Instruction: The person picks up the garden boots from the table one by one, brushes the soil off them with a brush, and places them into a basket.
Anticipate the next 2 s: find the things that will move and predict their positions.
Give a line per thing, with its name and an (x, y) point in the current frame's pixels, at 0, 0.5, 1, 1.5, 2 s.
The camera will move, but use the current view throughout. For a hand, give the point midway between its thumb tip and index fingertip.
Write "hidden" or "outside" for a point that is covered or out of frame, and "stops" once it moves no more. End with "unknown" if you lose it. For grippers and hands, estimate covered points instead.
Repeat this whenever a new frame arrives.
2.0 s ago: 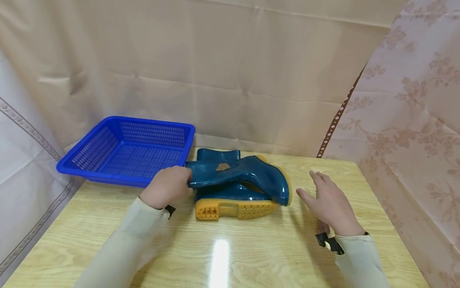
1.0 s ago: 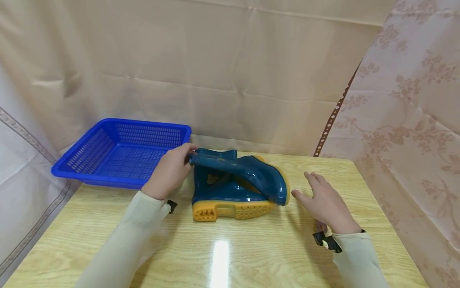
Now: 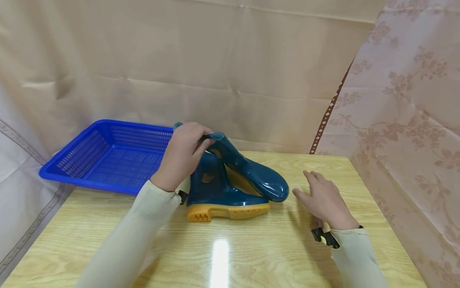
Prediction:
teal rubber boot with yellow sole: (237, 161) (238, 163) (239, 165) (240, 157) (246, 154)
left hand: (215, 140) (203, 141) (200, 134) (213, 135) (225, 135)

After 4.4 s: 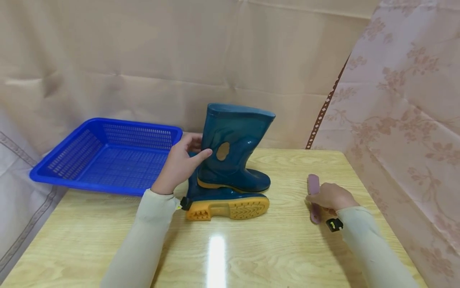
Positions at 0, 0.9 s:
mauve cleaning brush: (314, 198) (311, 181)
right hand: (313, 206) (316, 188)

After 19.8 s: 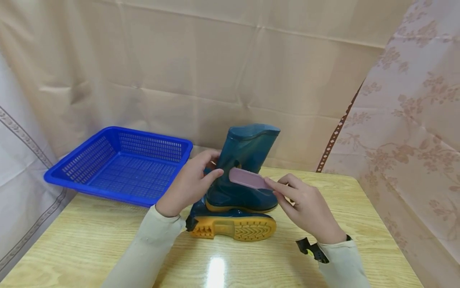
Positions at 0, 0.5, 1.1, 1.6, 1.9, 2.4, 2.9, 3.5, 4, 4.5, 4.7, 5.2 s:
mauve cleaning brush: (259, 182) (260, 182) (258, 187) (258, 185) (259, 185) (250, 194) (258, 183) (264, 188) (257, 187) (254, 205) (268, 206) (266, 200)
right hand: (271, 188) (271, 187) (270, 192) (268, 189) (270, 191) (265, 196) (270, 188) (273, 191) (267, 192) (259, 208) (272, 208) (274, 201)

